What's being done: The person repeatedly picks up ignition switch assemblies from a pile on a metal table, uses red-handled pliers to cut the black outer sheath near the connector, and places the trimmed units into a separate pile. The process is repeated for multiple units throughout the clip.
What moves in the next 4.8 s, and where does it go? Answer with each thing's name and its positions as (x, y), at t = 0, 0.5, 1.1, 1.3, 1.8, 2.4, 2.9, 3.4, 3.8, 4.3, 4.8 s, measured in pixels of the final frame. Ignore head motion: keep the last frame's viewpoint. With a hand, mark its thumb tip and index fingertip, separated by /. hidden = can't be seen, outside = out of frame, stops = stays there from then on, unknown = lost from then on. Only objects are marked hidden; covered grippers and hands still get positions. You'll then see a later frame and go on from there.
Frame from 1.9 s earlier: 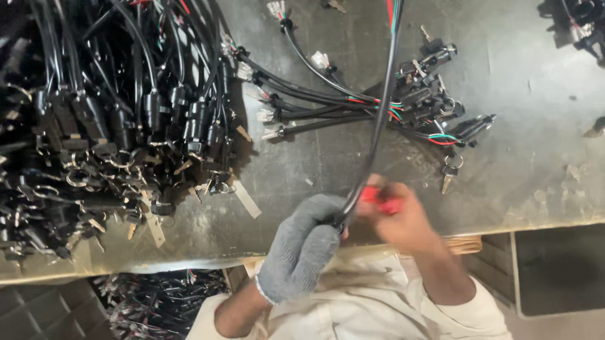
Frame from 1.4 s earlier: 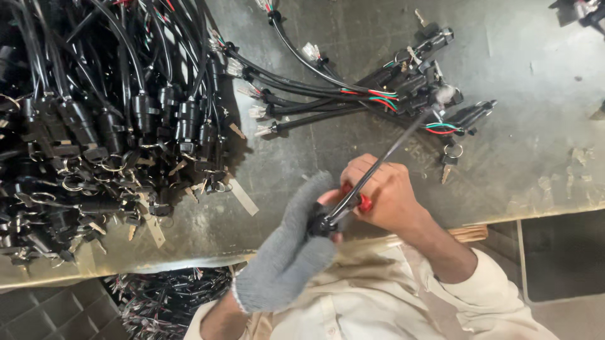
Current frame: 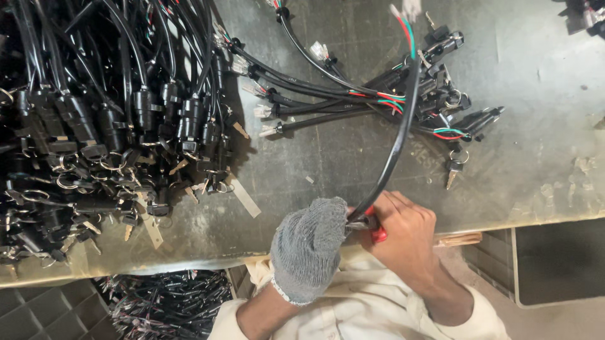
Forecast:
red and yellow handled pliers: (371, 225) (373, 226) (359, 186) (372, 175) stops
black ignition switch with cable: (380, 187) (380, 196) (208, 132) hidden hidden hidden hidden hidden hidden hidden hidden
black ignition switch with cable: (326, 94) (326, 94) (326, 94) (326, 94) (347, 130) (352, 199) (350, 248) (310, 222) (462, 297) (301, 177) (290, 213)
black ignition switch with cable: (348, 85) (348, 85) (348, 85) (348, 85) (385, 109) (376, 98) stops
left hand: (328, 234)/(337, 206) (351, 257)/(354, 204) (233, 200)/(197, 159) (215, 185)/(204, 156) (384, 197)/(368, 152) (364, 238)/(374, 231) (344, 200)/(346, 178) (305, 227)/(320, 232) (388, 275)/(391, 258) (313, 203)/(314, 181) (336, 225)/(300, 173)
right hand: (363, 224)/(369, 205) (350, 218)/(358, 198) (344, 193)/(367, 153) (384, 116)/(402, 91) (407, 140)/(408, 133) (378, 188)/(363, 181) (368, 271)/(376, 263) (369, 226)/(375, 202) outside (322, 216)/(315, 186) (357, 213)/(344, 188)

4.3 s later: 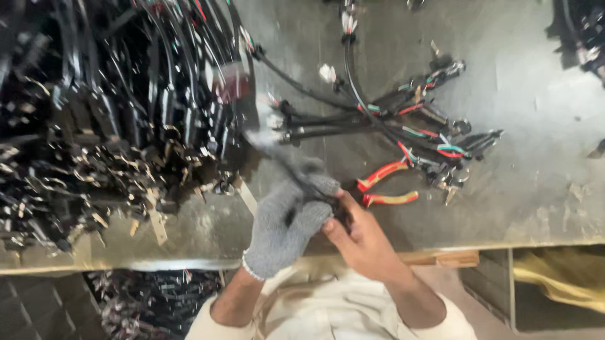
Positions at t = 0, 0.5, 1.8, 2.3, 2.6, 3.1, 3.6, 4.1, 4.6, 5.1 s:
red and yellow handled pliers: (369, 188) (369, 188) (369, 188) (369, 188) (369, 188) (402, 201) (352, 221) (350, 226) (342, 237) (336, 217)
black ignition switch with cable: (307, 187) (296, 219) (314, 212) (299, 200) (297, 165) (323, 178) (346, 195) (318, 186) (344, 187) (343, 183)
left hand: (318, 210)/(320, 191) (337, 232)/(308, 183) (345, 240)/(348, 209) (346, 233)/(351, 222) (313, 219)/(320, 187) (326, 238)/(334, 214) (321, 258)/(314, 200) (326, 245)/(313, 210) (319, 241)/(307, 203) (310, 254)/(298, 209)
right hand: (325, 223)/(320, 196) (356, 223)/(346, 199) (345, 229)/(343, 224) (348, 239)/(351, 217) (331, 240)/(350, 185) (361, 212)/(360, 201) (345, 216)/(344, 201) (341, 223)/(353, 214) (331, 240)/(344, 222) (316, 217)/(336, 200)

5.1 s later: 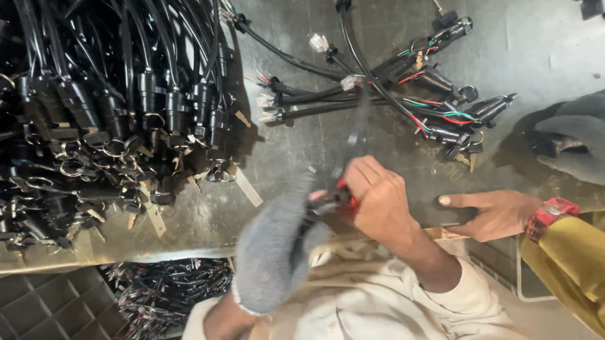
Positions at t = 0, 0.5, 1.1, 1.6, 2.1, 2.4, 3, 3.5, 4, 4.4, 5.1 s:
red and yellow handled pliers: (340, 196) (349, 167) stops
black ignition switch with cable: (383, 93) (411, 74) (434, 163) (305, 232) (415, 308) (432, 263) (291, 203) (284, 198) (312, 174) (303, 181) (306, 150)
left hand: (316, 236)/(300, 191) (300, 189)/(276, 154) (357, 230)/(354, 190) (316, 199)/(308, 175) (404, 258)/(409, 239) (373, 268)/(377, 250) (343, 217)/(330, 193) (337, 220)/(311, 200) (330, 221)/(317, 185) (345, 243)/(346, 204) (318, 199)/(320, 169)
right hand: (320, 198)/(340, 179) (413, 94)/(423, 96) (428, 204)/(399, 201) (332, 250)/(330, 234) outside/(472, 334) outside/(541, 277) (349, 209)/(350, 182) (362, 220)/(343, 190) (350, 216)/(341, 198) (346, 228)/(343, 223) (329, 236)/(343, 178)

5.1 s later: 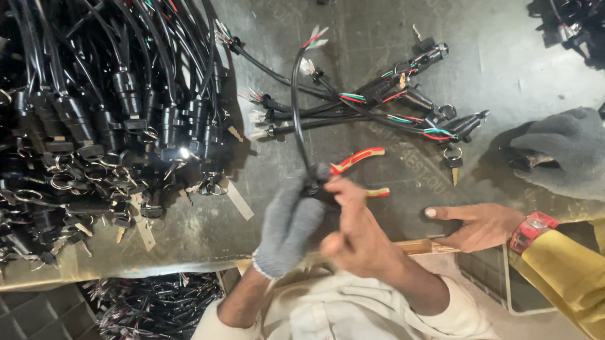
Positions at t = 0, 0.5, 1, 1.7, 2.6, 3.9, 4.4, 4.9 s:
red and yellow handled pliers: (344, 171) (386, 193) (343, 216) (343, 220) (343, 223) (346, 167) stops
black ignition switch with cable: (302, 156) (344, 187) (345, 196) (339, 182) (349, 200) hidden hidden hidden
black ignition switch with cable: (304, 90) (304, 90) (304, 90) (304, 90) (304, 90) (373, 108) (373, 189) (321, 239)
left hand: (314, 203)/(316, 175) (309, 229)/(322, 211) (318, 249)/(311, 197) (302, 236)/(300, 200) (325, 256)/(308, 201) (345, 214)/(328, 163) (304, 213)/(311, 202) (243, 235)/(278, 240)
right hand: (325, 238)/(338, 183) (354, 196)/(358, 177) (317, 209)/(343, 197) (349, 219)/(349, 208) (321, 228)/(328, 213) (391, 117)/(392, 118) (354, 238)/(332, 239) (310, 256)/(312, 248)

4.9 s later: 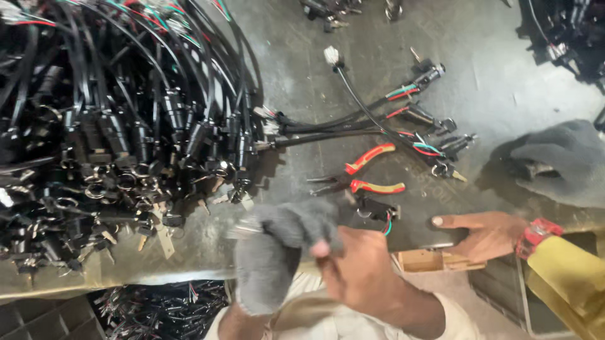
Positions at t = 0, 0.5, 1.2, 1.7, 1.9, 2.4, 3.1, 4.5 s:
black ignition switch with cable: (331, 244) (321, 244) (330, 227) (328, 235) (329, 232) (387, 231) (280, 219) (283, 217)
left hand: (260, 233)/(291, 239) (275, 236)/(320, 207) (297, 230)/(316, 198) (315, 244)/(318, 227) (306, 237)/(308, 237) (347, 250)/(352, 239) (309, 229)/(296, 201) (327, 240)/(331, 231)
right hand: (320, 260)/(322, 253) (320, 260)/(327, 238) (322, 232)/(325, 223) (331, 237)/(335, 235) (342, 248)/(353, 226) (550, 223)/(509, 200) (337, 236)/(331, 208) (330, 249)/(320, 237)

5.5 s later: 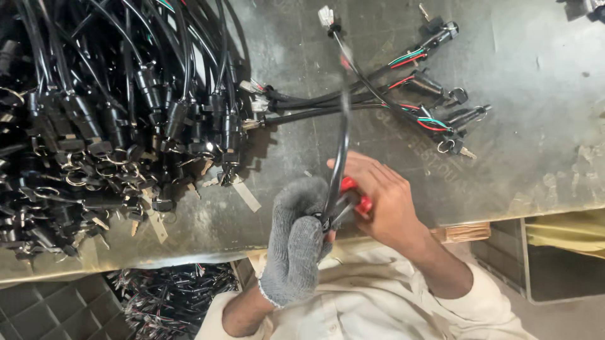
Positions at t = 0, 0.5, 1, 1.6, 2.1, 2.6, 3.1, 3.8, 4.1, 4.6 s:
red and yellow handled pliers: (353, 198) (347, 202) (352, 212) (359, 220) (352, 158) stops
black ignition switch with cable: (336, 179) (327, 175) (339, 169) (354, 185) (123, 115) hidden hidden hidden hidden hidden
black ignition switch with cable: (381, 97) (381, 97) (381, 97) (381, 97) (381, 97) (445, 157) (356, 249) (329, 223) (432, 271) (290, 179)
left hand: (315, 226)/(310, 188) (335, 235)/(308, 189) (313, 226)/(307, 191) (337, 256)/(329, 198) (179, 141)/(105, 84) (403, 204)/(389, 175) (367, 228)/(374, 177) (333, 240)/(344, 222) (409, 285)/(411, 268) (308, 196)/(309, 188)
right hand: (355, 208)/(349, 183) (337, 219)/(345, 190) (356, 212)/(357, 202) (342, 231)/(345, 198) (362, 143)/(393, 117) (443, 169)/(420, 164) (354, 256)/(339, 241) (393, 248)/(371, 200) outside/(559, 282) (323, 210)/(315, 183)

